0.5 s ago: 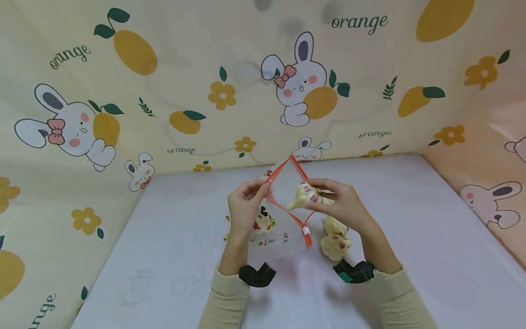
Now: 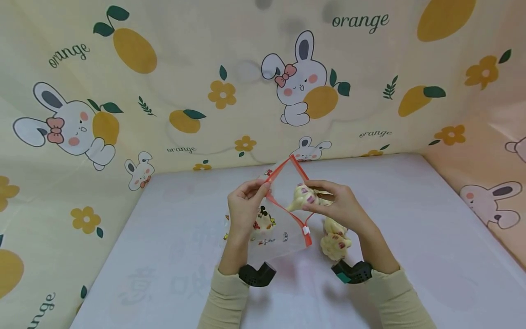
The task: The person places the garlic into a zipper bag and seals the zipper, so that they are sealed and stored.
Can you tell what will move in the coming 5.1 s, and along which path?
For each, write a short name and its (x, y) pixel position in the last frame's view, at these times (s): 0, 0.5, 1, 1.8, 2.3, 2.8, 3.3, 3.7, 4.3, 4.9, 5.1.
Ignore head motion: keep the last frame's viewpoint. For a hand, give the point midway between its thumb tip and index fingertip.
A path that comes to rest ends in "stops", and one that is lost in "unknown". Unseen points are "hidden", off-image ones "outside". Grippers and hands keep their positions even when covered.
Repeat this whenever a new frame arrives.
white garlic bulb with purple marks: (303, 196) (264, 220) stops
right hand: (309, 196) (314, 193) (318, 192) (331, 196) (340, 193) (338, 189) (334, 186) (334, 184) (332, 185) (329, 188) (329, 189)

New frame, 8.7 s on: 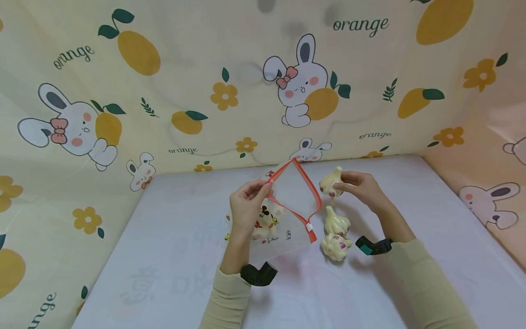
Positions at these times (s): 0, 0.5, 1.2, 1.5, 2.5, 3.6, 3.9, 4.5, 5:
clear zipper bag with red trim: (280, 211) (281, 211) (280, 212) (279, 212) (278, 212) (272, 198) (277, 204) stops
white garlic bulb with purple marks: (265, 224) (265, 224) (265, 224) (264, 224) (264, 224) (255, 211) (258, 215) stops
white garlic bulb with purple marks: (331, 184) (332, 182) (332, 180) (331, 179) (321, 183) (304, 192) (287, 204) stops
left hand: (274, 184) (274, 184) (273, 184) (273, 184) (272, 183) (261, 171) (264, 173) stops
right hand: (339, 180) (341, 177) (342, 176) (340, 176) (330, 181) (311, 190) (310, 190) (320, 186) (335, 186)

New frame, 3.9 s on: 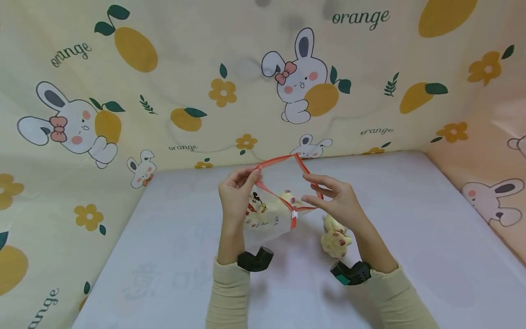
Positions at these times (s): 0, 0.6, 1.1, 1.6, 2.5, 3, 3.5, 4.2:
right hand: (309, 187) (320, 183) (335, 183) (335, 190) (332, 200) (333, 207) stops

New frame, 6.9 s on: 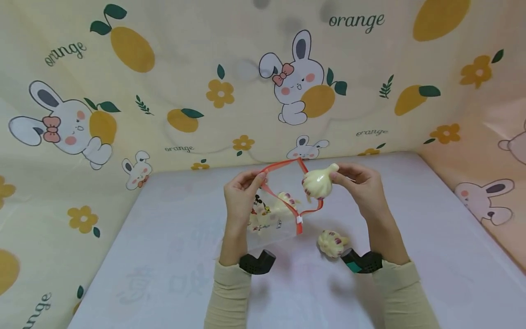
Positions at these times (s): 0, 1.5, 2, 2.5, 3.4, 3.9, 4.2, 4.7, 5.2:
white garlic bulb with purple marks: (318, 183) (290, 185) (282, 189) (273, 209) stops
right hand: (335, 172) (306, 180) (296, 184) (305, 188) (326, 200) (336, 210) (337, 218) (338, 226) (339, 234)

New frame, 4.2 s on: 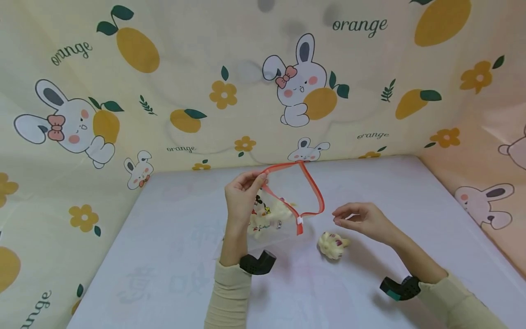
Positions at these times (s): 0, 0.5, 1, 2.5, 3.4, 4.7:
white garlic bulb with purple marks: (332, 245) (332, 245) (332, 245) (332, 244) (335, 231) (341, 212)
right hand: (338, 220) (339, 228) (340, 235) (340, 243) (343, 230) (351, 212)

